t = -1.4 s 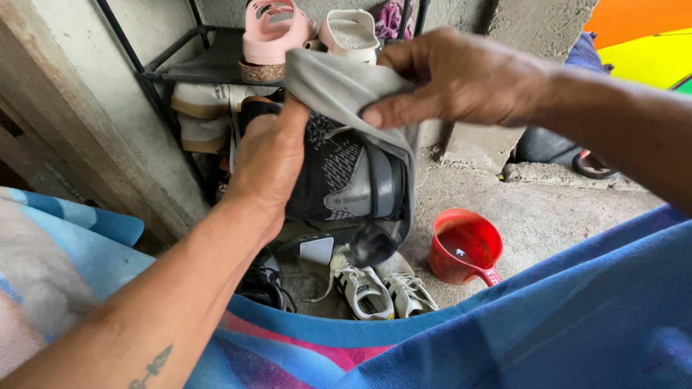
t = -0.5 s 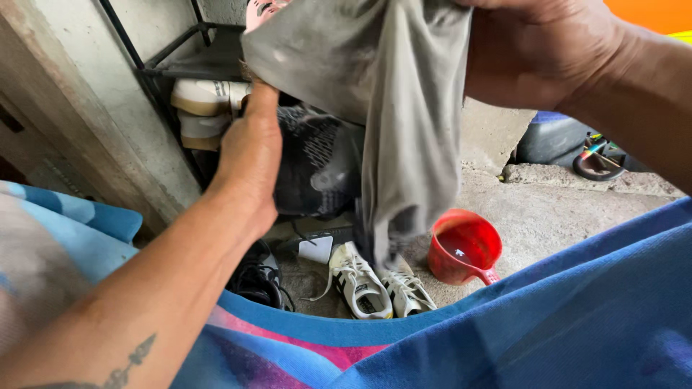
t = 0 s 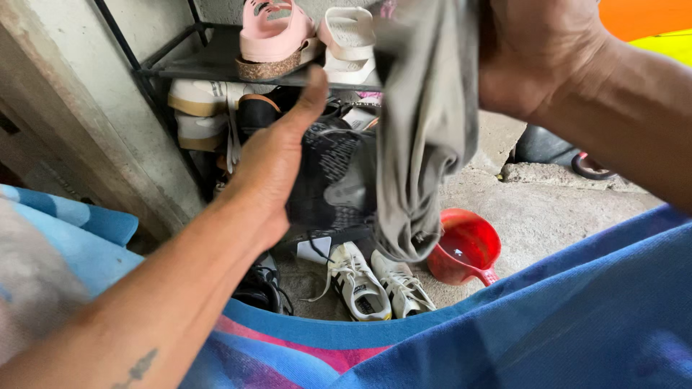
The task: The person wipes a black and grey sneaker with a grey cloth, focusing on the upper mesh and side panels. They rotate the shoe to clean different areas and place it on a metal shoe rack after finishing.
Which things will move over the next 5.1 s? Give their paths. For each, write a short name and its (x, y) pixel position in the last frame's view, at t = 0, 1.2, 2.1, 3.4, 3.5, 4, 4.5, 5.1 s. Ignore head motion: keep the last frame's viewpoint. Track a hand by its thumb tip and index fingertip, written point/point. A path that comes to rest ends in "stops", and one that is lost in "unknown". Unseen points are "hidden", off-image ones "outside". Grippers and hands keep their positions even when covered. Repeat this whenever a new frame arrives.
black and grey sneaker: (333, 176) (321, 173) (310, 173) (297, 174) (298, 173) (333, 183) (330, 181) (333, 174)
grey cloth: (424, 124) (417, 138) (423, 140) (422, 144) (411, 157) (455, 134) (434, 163) (445, 164)
left hand: (307, 89)/(308, 120) (304, 74)/(280, 140) (306, 88)/(284, 136) (303, 89)/(278, 143) (304, 93)/(282, 147) (353, 111)/(307, 144) (356, 118)/(308, 145) (349, 106)/(303, 144)
right hand: outside (374, 90)/(394, 121) (387, 101)/(380, 93) (379, 90)/(379, 107) (369, 107)/(370, 122) (409, 88)/(405, 99) (396, 104)/(393, 118) (399, 83)/(416, 108)

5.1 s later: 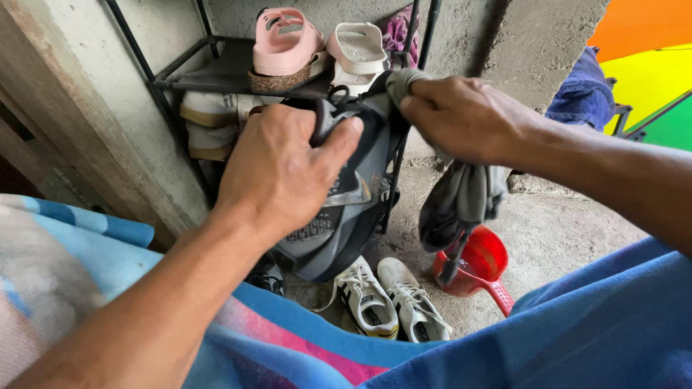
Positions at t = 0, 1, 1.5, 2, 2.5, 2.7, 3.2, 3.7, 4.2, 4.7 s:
black and grey sneaker: (344, 189) (329, 188) (314, 183) (312, 184) (362, 182) (353, 166) (321, 192) (345, 182) (347, 192) (337, 202)
grey cloth: (454, 178) (421, 193) (420, 223) (407, 216) (444, 165) (443, 160) (378, 196) (421, 171) (425, 185) (413, 182)
left hand: (360, 123)/(314, 160) (315, 108)/(303, 152) (292, 108)/(287, 148) (282, 116)/(302, 132) (338, 100)/(359, 101) (301, 72)/(338, 90) (255, 46)/(351, 91) (305, 61)/(361, 109) (309, 68)/(346, 117) (249, 62)/(327, 90)
right hand: (408, 99)/(425, 122) (378, 135)/(394, 155) (344, 163)/(375, 185) (340, 230)/(359, 160) (399, 81)/(413, 78) (402, 92)/(411, 97) (352, 170)/(346, 159) (389, 131)/(377, 110) (377, 135)/(364, 114) (377, 140)/(374, 130)

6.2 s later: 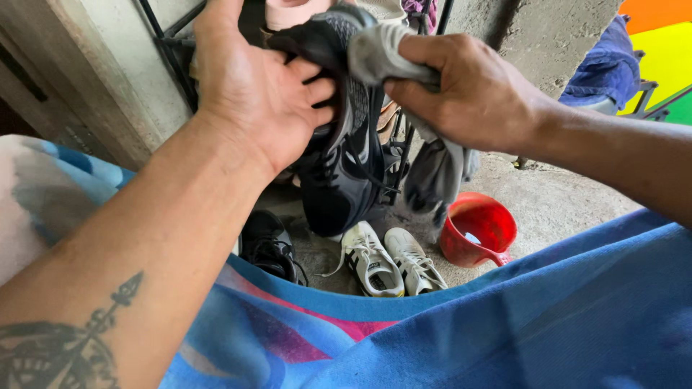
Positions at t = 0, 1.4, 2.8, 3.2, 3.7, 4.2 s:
black and grey sneaker: (344, 135) (349, 110) (337, 87) (335, 94) (353, 135) (364, 92)
grey cloth: (427, 135) (435, 120) (438, 119) (431, 121) (434, 146) (470, 146)
left hand: outside/(327, 17) (311, 32)/(338, 45) (341, 36)/(351, 44) (338, 48)/(347, 50) (350, 100)/(359, 105) (368, 90)/(360, 81)
right hand: (395, 91)/(404, 94) (398, 84)/(412, 74) (403, 76)/(413, 66) (396, 84)/(403, 71) (395, 121)/(414, 121) (409, 55)/(420, 108)

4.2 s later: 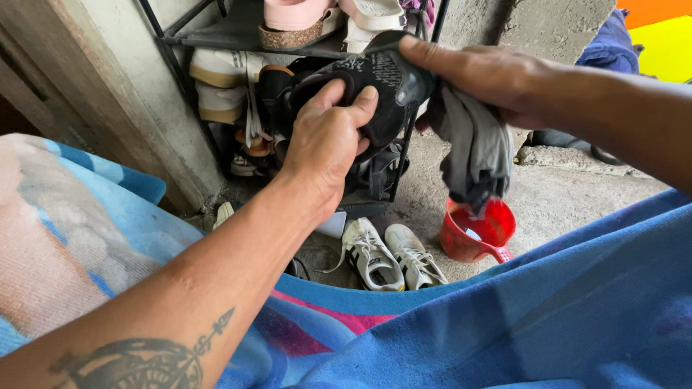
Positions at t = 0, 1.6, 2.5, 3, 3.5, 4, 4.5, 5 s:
black and grey sneaker: (368, 92) (380, 193) (389, 175) (376, 180) (388, 179) (373, 171) (389, 177) (393, 159)
grey cloth: (474, 146) hidden (410, 73) (393, 105) (433, 67) (397, 101) (412, 99) (417, 70)
left hand: (373, 90)/(364, 80) (341, 130)/(350, 142) (378, 83)/(347, 146) (338, 74)/(341, 146) (405, 103)/(365, 147) (322, 53)/(329, 124) (340, 52)/(359, 91) (364, 27)/(355, 124)

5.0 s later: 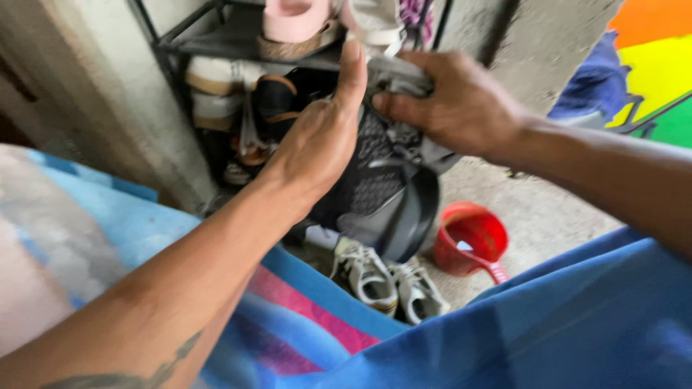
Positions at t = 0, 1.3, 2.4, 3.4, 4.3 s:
black and grey sneaker: (378, 184) (356, 196) (370, 188) (395, 200) (387, 187)
grey cloth: (402, 97) (375, 115) (401, 106) (413, 101) (411, 89)
left hand: (350, 56)/(341, 148) (327, 61)/(326, 155) (354, 74)/(330, 165) (384, 92)/(366, 162) (393, 97)/(361, 163)
right hand: (376, 108)/(382, 95) (356, 133)/(361, 118) (381, 108)/(392, 97) (404, 111)/(405, 91) (393, 98)/(392, 77)

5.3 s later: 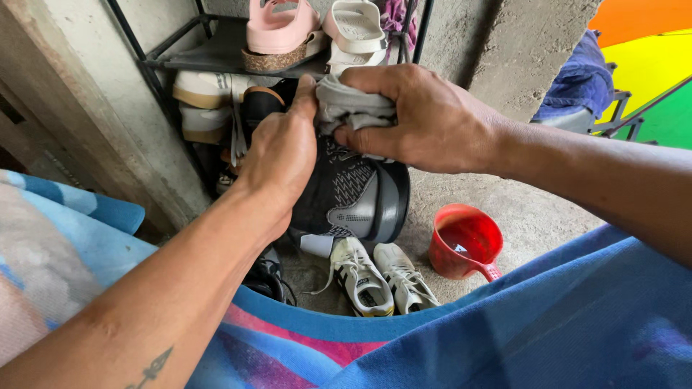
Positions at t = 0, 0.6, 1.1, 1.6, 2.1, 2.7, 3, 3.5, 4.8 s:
black and grey sneaker: (346, 184) (325, 183) (327, 194) (330, 182) (322, 213) (348, 204) (388, 204) (345, 198) (319, 169)
grey cloth: (351, 108) (332, 127) (330, 127) (366, 95) (319, 135) (356, 77) (441, 140) (336, 73) (333, 126)
left hand: (305, 79)/(325, 140) (313, 106)/(335, 116) (320, 96)/(350, 114) (344, 66)/(382, 99) (275, 67)/(313, 84) (328, 48)/(372, 87) (403, 96)/(408, 128) (297, 43)/(354, 80) (187, 56)/(242, 70)
right hand: (343, 143)/(351, 118) (335, 209)/(332, 133) (339, 224)/(330, 138) (354, 185)/(354, 105) (363, 166)/(331, 143) (364, 112)/(367, 97) (388, 104)/(397, 118) (348, 115)/(336, 74) (357, 166)/(335, 136)

